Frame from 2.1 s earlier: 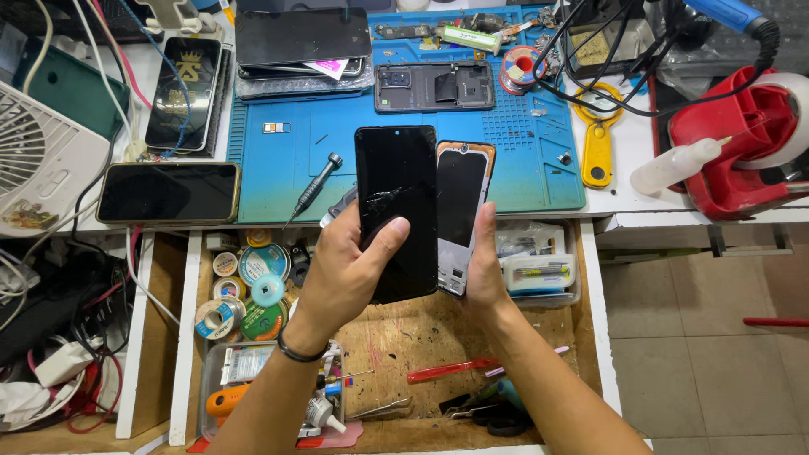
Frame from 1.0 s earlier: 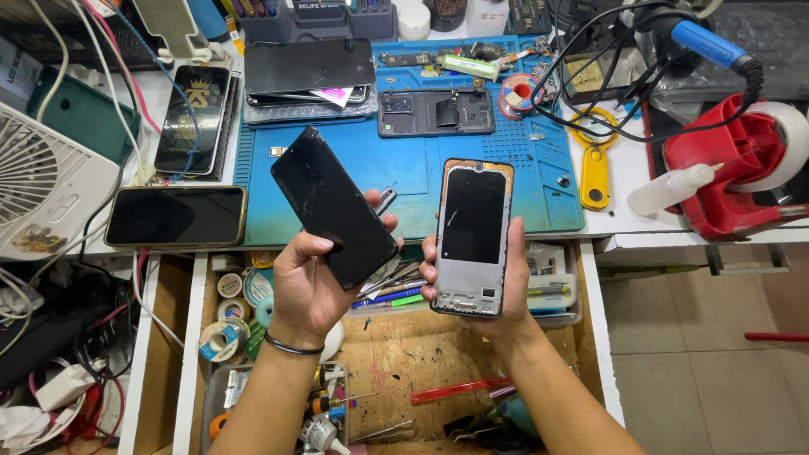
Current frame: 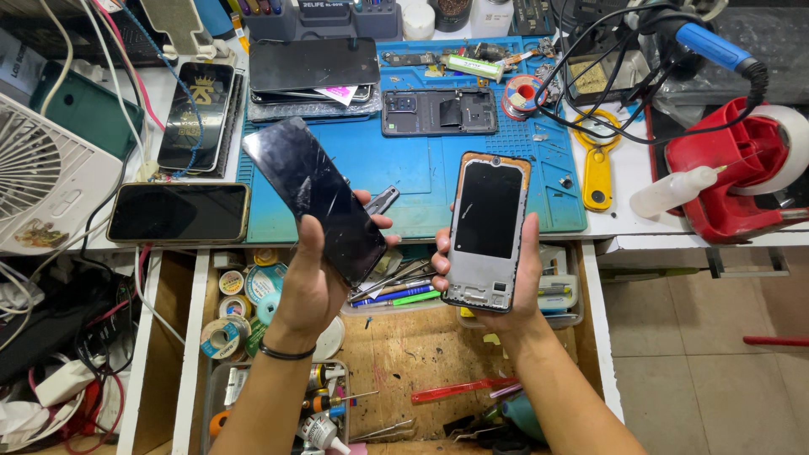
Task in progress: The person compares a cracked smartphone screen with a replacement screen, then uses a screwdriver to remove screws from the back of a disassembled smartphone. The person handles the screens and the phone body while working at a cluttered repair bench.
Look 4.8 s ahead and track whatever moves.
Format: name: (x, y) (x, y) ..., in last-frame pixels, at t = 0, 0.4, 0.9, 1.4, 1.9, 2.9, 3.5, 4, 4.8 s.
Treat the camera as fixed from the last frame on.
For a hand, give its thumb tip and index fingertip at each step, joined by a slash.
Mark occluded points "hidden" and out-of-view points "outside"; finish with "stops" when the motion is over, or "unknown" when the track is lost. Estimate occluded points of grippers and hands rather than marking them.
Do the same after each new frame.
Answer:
cracked phone screen panel with grey back: (316, 200) (373, 200) (361, 193) (362, 191) (396, 221) (464, 278) (466, 288) (462, 291) (445, 281)
disassembled phone body with battery: (487, 231) (505, 224) (504, 222) (503, 224) (501, 224) (502, 206) (506, 207) (506, 219) (491, 220)
left hand: (313, 229)/(352, 198) (388, 240)/(308, 186) (363, 235)/(296, 179) (367, 234)/(311, 183) (355, 228)/(428, 231) (419, 278)/(482, 283) (417, 290)/(484, 296) (411, 291)/(474, 295) (399, 271)/(462, 280)
right hand: (534, 217)/(449, 203) (557, 212)/(472, 194) (557, 211)/(472, 193) (554, 213)/(470, 194) (552, 218)/(466, 193) (546, 224)/(460, 208) (554, 228)/(451, 242) (553, 233)/(465, 212) (532, 224)/(453, 215)

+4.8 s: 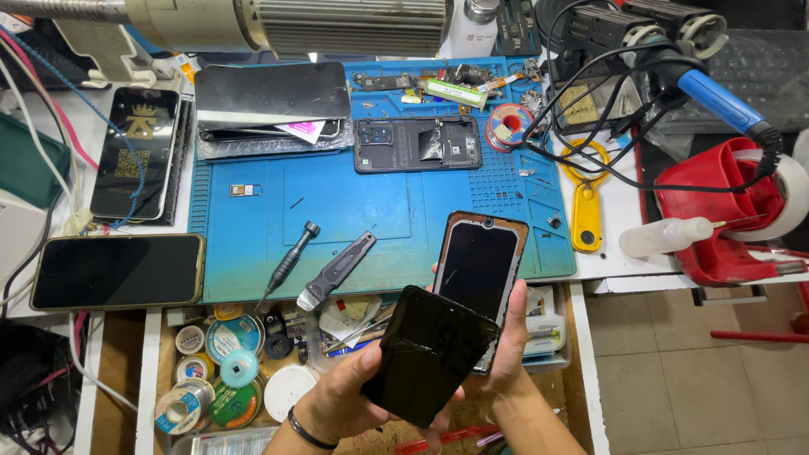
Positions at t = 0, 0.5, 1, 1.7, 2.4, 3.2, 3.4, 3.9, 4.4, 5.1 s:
cracked phone screen panel with grey back: (430, 356) (413, 357) (396, 344) (323, 302) (319, 299) (307, 300) (307, 301) (313, 299) (320, 302) (414, 355)
disassembled phone body with battery: (478, 278) (469, 284) (476, 287) (499, 267) (476, 257) (464, 247) (463, 246) (462, 237) (460, 239) (453, 267)
left hand: (378, 354)/(449, 348) (360, 350)/(438, 335) (342, 342)/(431, 340) (268, 306)/(367, 310) (268, 308)/(368, 308) (259, 310)/(352, 306) (257, 310)/(351, 306) (264, 308)/(357, 307) (270, 310)/(363, 309) (389, 354)/(413, 345)
right hand: (523, 284)/(436, 271) (515, 278)/(433, 269) (523, 278)/(437, 266) (481, 284)/(528, 243) (457, 269)/(514, 236) (444, 257)/(501, 228) (442, 254)/(499, 225) (441, 250)/(497, 225) (441, 257)/(497, 228) (411, 336)/(373, 271)

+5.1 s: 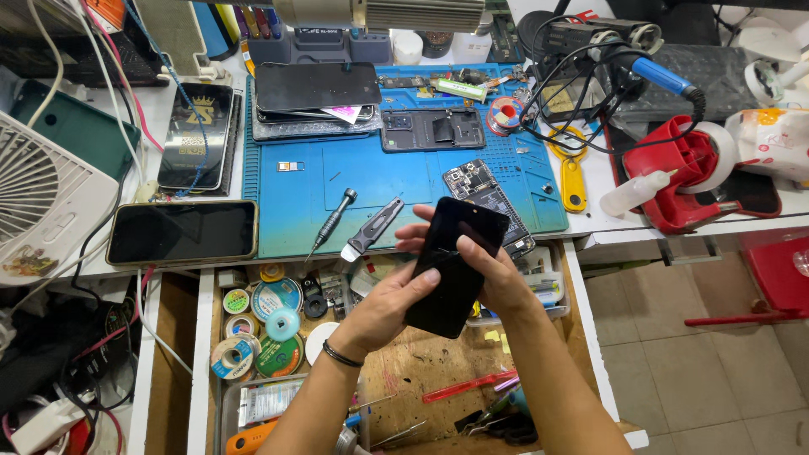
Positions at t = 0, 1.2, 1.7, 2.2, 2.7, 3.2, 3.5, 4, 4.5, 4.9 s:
cracked phone screen panel with grey back: (455, 267) (433, 283) (431, 291) (463, 277) (469, 278) (472, 277) (474, 278) (477, 275) (427, 295) (407, 317)
left hand: (433, 272)/(451, 265) (427, 273)/(432, 272) (416, 263)/(420, 267) (397, 243)/(398, 247) (403, 244)/(401, 245) (403, 244)/(403, 245) (403, 245)/(401, 244) (404, 244)/(403, 244) (365, 226)/(365, 227) (357, 202)/(358, 202)
right hand: (458, 240)/(417, 204) (420, 297)/(432, 316) (429, 304)/(401, 291) (461, 281)/(417, 261) (488, 258)/(430, 230) (495, 250)/(437, 226) (498, 253)/(442, 226) (501, 248)/(450, 222) (432, 268)/(385, 248) (411, 282)/(374, 268)

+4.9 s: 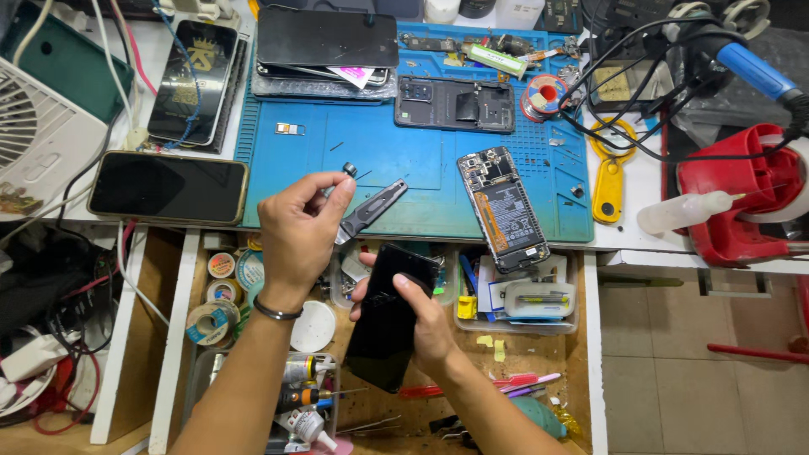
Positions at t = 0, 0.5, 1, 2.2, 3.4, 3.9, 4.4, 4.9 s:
cracked phone screen panel with grey back: (389, 316) (378, 329) (372, 333) (375, 333) (401, 309) (480, 265) (450, 248) (458, 239)
left hand: (348, 184)/(349, 183) (424, 105)/(423, 110) (420, 110)/(407, 111) (327, 145)/(323, 149) (441, 96)/(451, 83) (441, 311)/(423, 246) (407, 289)/(417, 268) (412, 292)/(406, 243)
right hand: (398, 279)/(363, 256) (379, 288)/(346, 273) (371, 291)/(337, 280) (374, 291)/(340, 278) (411, 271)/(372, 252) (568, 240)/(473, 205) (514, 241)/(418, 219) (495, 257)/(422, 218)

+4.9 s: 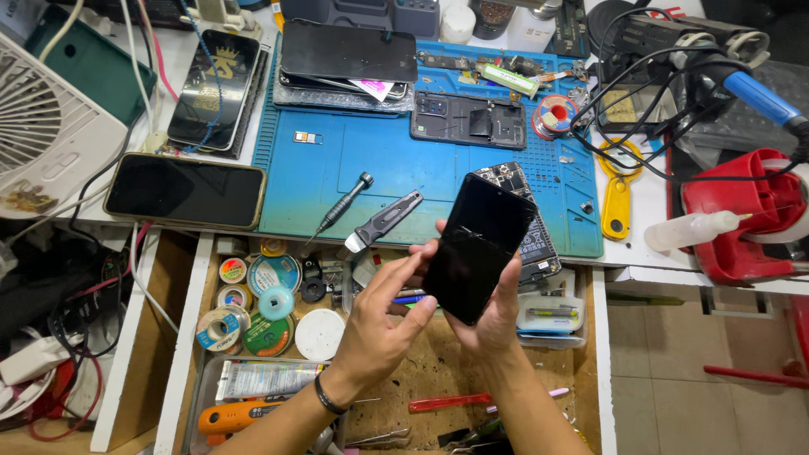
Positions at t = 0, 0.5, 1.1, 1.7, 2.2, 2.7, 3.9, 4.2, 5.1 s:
cracked phone screen panel with grey back: (478, 248) (448, 229) (411, 268) (403, 277) (403, 278) (392, 280) stops
SIM card tray: (307, 138) (307, 138) (307, 138) (310, 137) (330, 136) hidden hidden hidden (453, 128)
left hand: (432, 299)/(425, 251) (425, 309)/(431, 256) (337, 184)/(346, 175) (304, 137)/(306, 135) (329, 139)/(328, 135) (434, 122)/(438, 120) (444, 121)/(449, 118) (447, 123)/(454, 119) (445, 116)/(452, 114)
right hand: (517, 265)/(442, 226) (473, 264)/(445, 220) (438, 260)/(412, 265) (423, 262)/(403, 275) (422, 261)/(403, 274) (416, 272)/(386, 268) stops

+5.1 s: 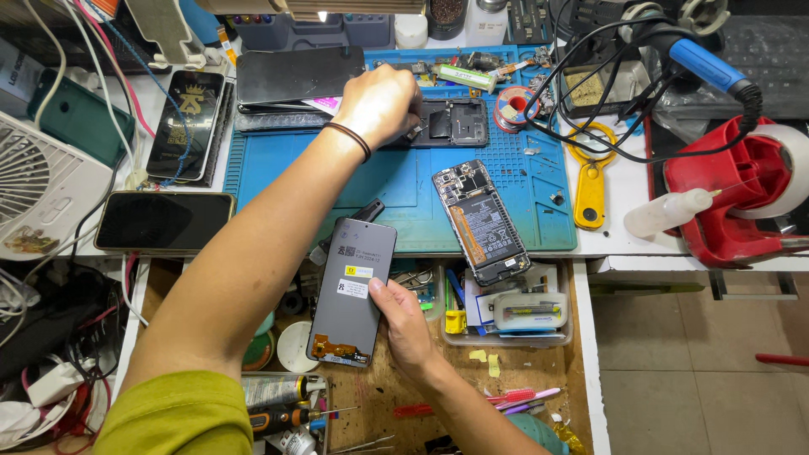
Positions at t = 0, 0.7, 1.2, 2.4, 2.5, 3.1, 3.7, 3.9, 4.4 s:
cracked phone screen panel with grey back: (353, 292) (353, 293) (354, 291) (308, 244) (245, 237) (201, 218) (248, 198) (251, 197) (250, 192)
left hand: (406, 121)/(413, 118) (405, 131)/(397, 128) (371, 125)/(408, 97) (337, 307)/(272, 229) (306, 289)/(237, 222) (246, 247)/(210, 225) (285, 220)/(251, 202) (289, 216)/(255, 202) (276, 208)/(278, 193)
right hand: (373, 282)/(348, 280) (374, 281)/(349, 279) (375, 279)/(349, 276) (410, 275)/(369, 251) (408, 272)/(368, 254) (387, 276)/(360, 263) (387, 280)/(355, 273) (388, 280)/(356, 275) (393, 276)/(360, 271)

